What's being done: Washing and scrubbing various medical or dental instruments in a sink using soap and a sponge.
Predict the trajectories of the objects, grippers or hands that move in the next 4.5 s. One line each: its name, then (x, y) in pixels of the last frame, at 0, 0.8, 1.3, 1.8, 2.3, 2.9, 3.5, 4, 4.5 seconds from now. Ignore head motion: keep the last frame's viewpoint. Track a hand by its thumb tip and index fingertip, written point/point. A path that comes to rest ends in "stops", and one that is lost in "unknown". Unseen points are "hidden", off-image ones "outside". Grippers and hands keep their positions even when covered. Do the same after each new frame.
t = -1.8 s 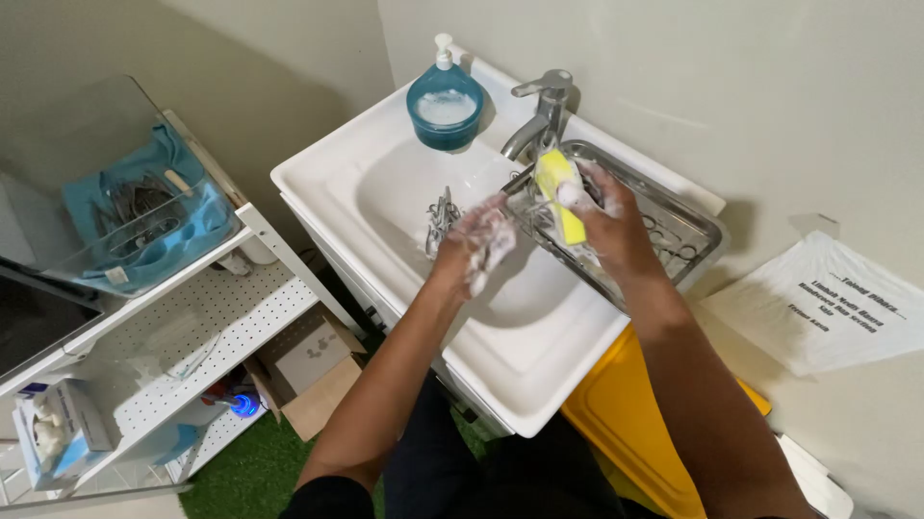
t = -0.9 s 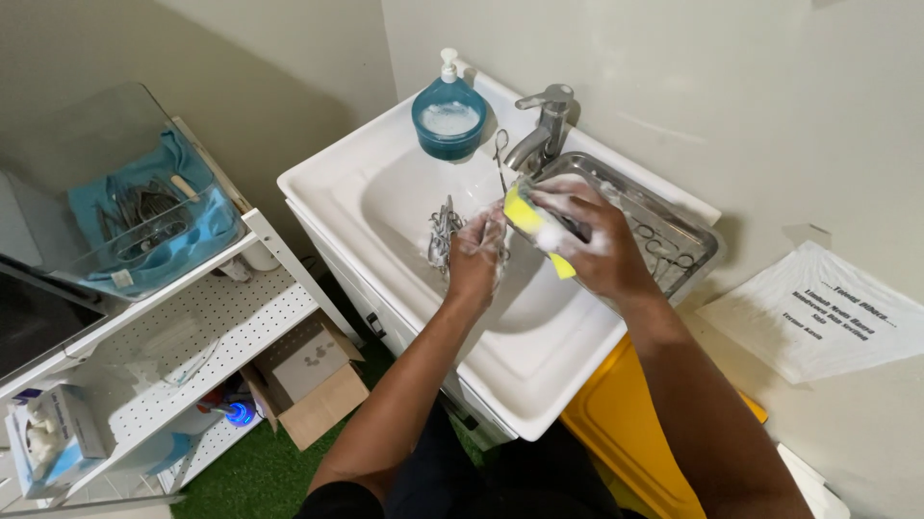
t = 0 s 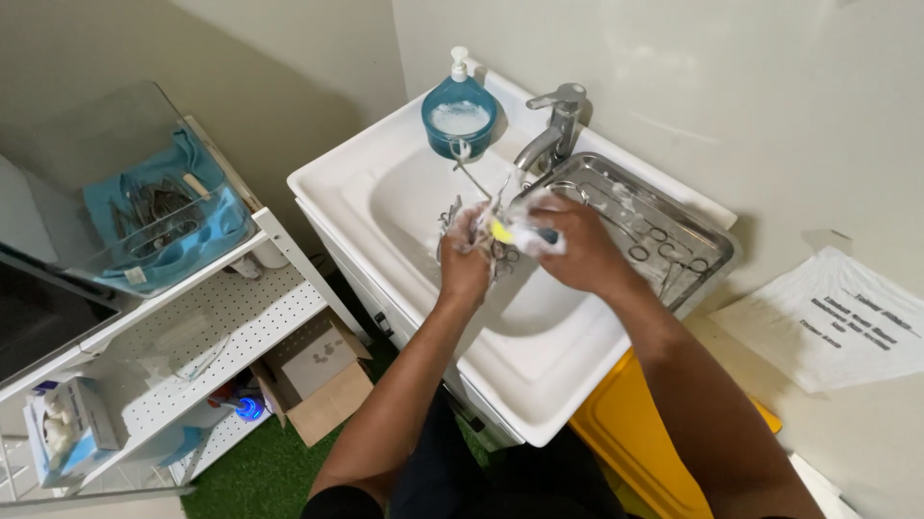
yellow and green sponge: (520, 228) (566, 170) (552, 178) (541, 178) (544, 169) (555, 178) (502, 211) (514, 224) (526, 224)
long ring-handled steel forceps: (487, 195) (502, 209) (520, 234) (523, 244) (518, 242) (509, 229) (455, 194) (444, 197) (444, 204)
left hand: (492, 230)/(494, 207) (502, 248)/(508, 223) (508, 264)/(522, 239) (492, 284)/(525, 241) (497, 280)/(524, 245) (492, 257)/(508, 230) (468, 203)/(478, 188) (462, 192)/(462, 180) (463, 197)/(463, 186)
right hand: (534, 248)/(522, 219) (571, 216)/(557, 191) (559, 215)/(541, 201) (567, 220)/(531, 205) (561, 207)/(541, 196) (563, 164)/(552, 143) (514, 262)/(501, 232) (519, 273)/(511, 245) (528, 242)/(522, 225)

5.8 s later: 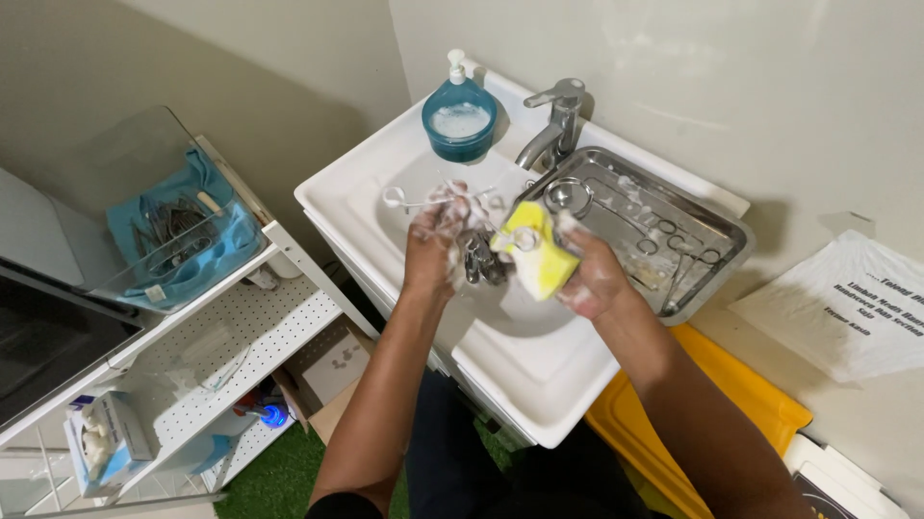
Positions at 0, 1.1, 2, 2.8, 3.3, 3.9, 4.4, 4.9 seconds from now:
yellow and green sponge: (534, 249) (521, 265) (509, 213) (528, 210) (554, 185) (512, 270) (537, 246) (544, 235)
long ring-handled steel forceps: (450, 202) (456, 219) (456, 215) (480, 241) (484, 245) (454, 206) (458, 205) (449, 222)
left hand: (463, 207)/(464, 189) (474, 228)/(469, 216) (483, 233)/(482, 225) (476, 249)/(478, 234) (490, 244)/(483, 219) (464, 219)/(463, 203) (411, 220)/(409, 204) (422, 238)/(428, 227)
right hand: (562, 224)/(531, 218) (516, 244)/(505, 227) (509, 236)/(505, 204) (528, 210)/(519, 188) (551, 198)/(551, 171) (513, 265)/(506, 259) (539, 251)/(537, 223) (546, 248)/(546, 221)

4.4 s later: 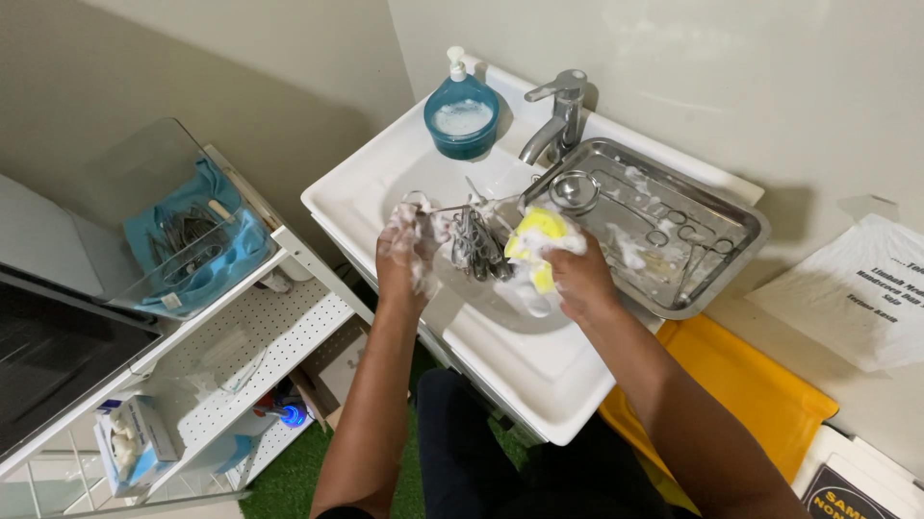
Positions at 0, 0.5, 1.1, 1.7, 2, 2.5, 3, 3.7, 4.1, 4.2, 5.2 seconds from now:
yellow and green sponge: (540, 245) (548, 234) (549, 234) (541, 234) (551, 233) (524, 241) (522, 236) (516, 249) (509, 252) (509, 251) (505, 274)
long ring-handled steel forceps: (459, 208) (451, 225) (464, 218) (494, 226) (485, 204) (470, 208) (466, 214) (466, 242) (459, 239) (459, 238) (470, 234)
left hand: (412, 225)/(410, 208) (424, 242)/(429, 231) (459, 258)/(466, 251) (469, 246)/(476, 231) (447, 238)/(463, 219) (470, 269)/(474, 233) (477, 262)/(470, 228) (479, 265)/(484, 248) (475, 250)/(477, 242) (477, 247)/(478, 244) (489, 232)/(491, 237)
right hand: (543, 250)/(539, 222) (550, 247)/(549, 219) (550, 242)/(557, 210) (530, 251)/(556, 205) (546, 257)/(553, 212) (517, 276)/(514, 243) (509, 281)/(509, 241) (502, 284)/(509, 239) (495, 276)/(506, 254) (497, 278)/(505, 255) (507, 296)/(495, 268)

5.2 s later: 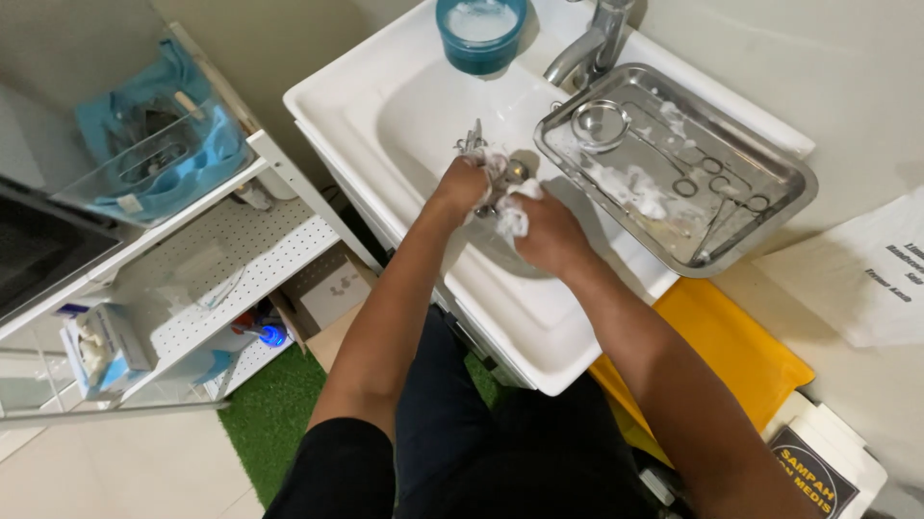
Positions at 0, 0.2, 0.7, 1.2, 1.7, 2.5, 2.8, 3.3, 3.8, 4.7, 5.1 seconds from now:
yellow and green sponge: (517, 209) (516, 209) (522, 194) (510, 194) (684, 116) (788, 124) (796, 132) (752, 141) stops
left hand: (502, 161)/(503, 168) (502, 175)/(496, 176) (474, 178)/(477, 177) (467, 158)/(460, 156) (600, 163)/(604, 162) (652, 178)/(659, 172) (666, 177)/(671, 166) (668, 175)/(660, 165) (650, 180)/(651, 168) (582, 223)/(591, 185) (580, 214)/(579, 199)
right hand: (517, 234)/(507, 201) (519, 232)/(503, 202) (522, 222)/(527, 169) (520, 228)/(527, 173) (700, 132)/(764, 98) (805, 118)/(816, 99) (813, 122)/(821, 107) (761, 135)/(790, 120) stops

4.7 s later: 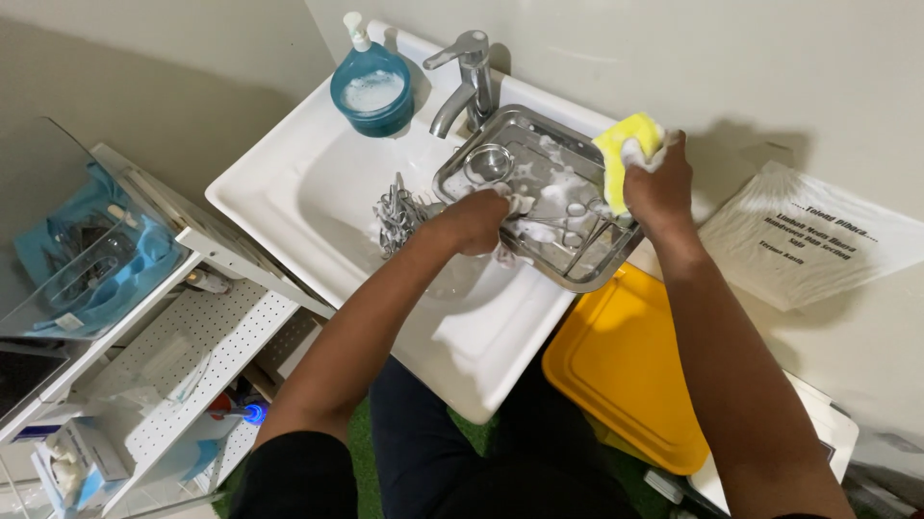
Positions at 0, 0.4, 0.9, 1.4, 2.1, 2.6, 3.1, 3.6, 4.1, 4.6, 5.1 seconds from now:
yellow and green sponge: (627, 156) (627, 154) (630, 153) (631, 151) (592, 158) (577, 150) (469, 205) (435, 250) (442, 238) (442, 194) (419, 182)
curved steel forceps: (537, 223) (539, 237) (531, 238) (469, 205) (489, 266) (494, 264) (461, 261) (413, 245) (408, 251) (416, 241) (419, 226)
left hand: (503, 254)/(504, 218) (502, 246)/(498, 232) (505, 252)/(494, 243) (437, 186)/(432, 159) (448, 209)/(453, 211) (458, 204)/(465, 203) (420, 200)/(427, 192) (403, 199)/(423, 191) (412, 264)/(419, 250) (404, 278)/(411, 259) (414, 248)/(417, 228)
right hand: (629, 147)/(659, 128) (630, 147)/(657, 129) (634, 147)/(663, 130) (635, 137)/(659, 132) (591, 148)/(621, 127) (574, 143)/(606, 118) (476, 206)/(483, 164) (431, 250)/(425, 211) (449, 237)/(457, 182) (440, 195)/(429, 161) (436, 198)/(415, 162)

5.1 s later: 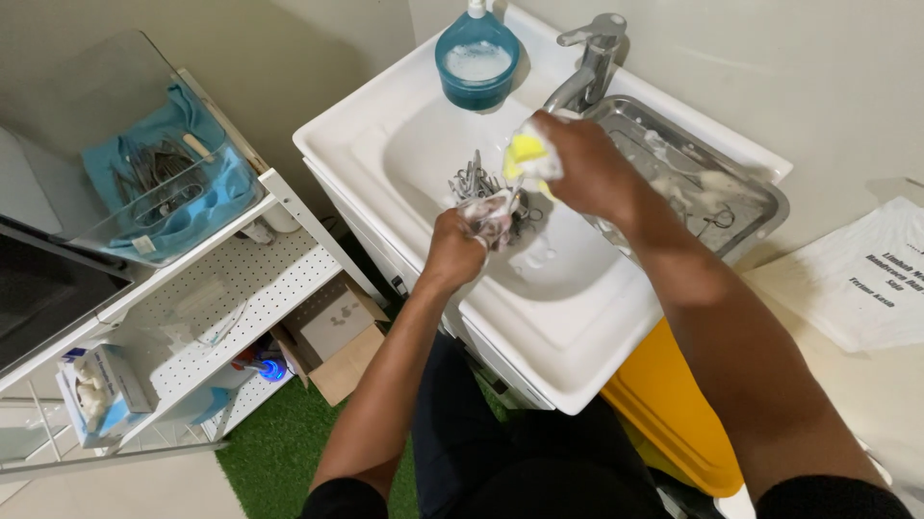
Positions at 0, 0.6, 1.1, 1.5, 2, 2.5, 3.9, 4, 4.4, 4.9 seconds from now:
yellow and green sponge: (528, 157) (565, 133) (538, 185) (568, 178) (538, 192) (557, 136) (534, 214) (527, 207) (512, 244) (566, 195)
curved steel forceps: (511, 202) (509, 181) (510, 204) (516, 201) (492, 198) (483, 173) (482, 192) (482, 189) (479, 206) (473, 168)
left hand: (504, 223)/(506, 204) (504, 210)/(505, 193) (502, 220)/(509, 198) (506, 220)/(513, 200) (497, 214)/(499, 195) (496, 198)/(484, 177) (449, 160)/(457, 147) (451, 163)/(460, 149) (454, 169)/(460, 158) (430, 174)/(429, 162)
right hand: (543, 175)/(528, 136) (569, 132)/(589, 90) (539, 186)/(522, 156) (561, 178)/(544, 148) (538, 202)/(530, 164) (542, 136)/(562, 97) (532, 223)/(514, 201) (534, 207)/(531, 175) (519, 253)/(504, 229) (570, 194)/(594, 157)

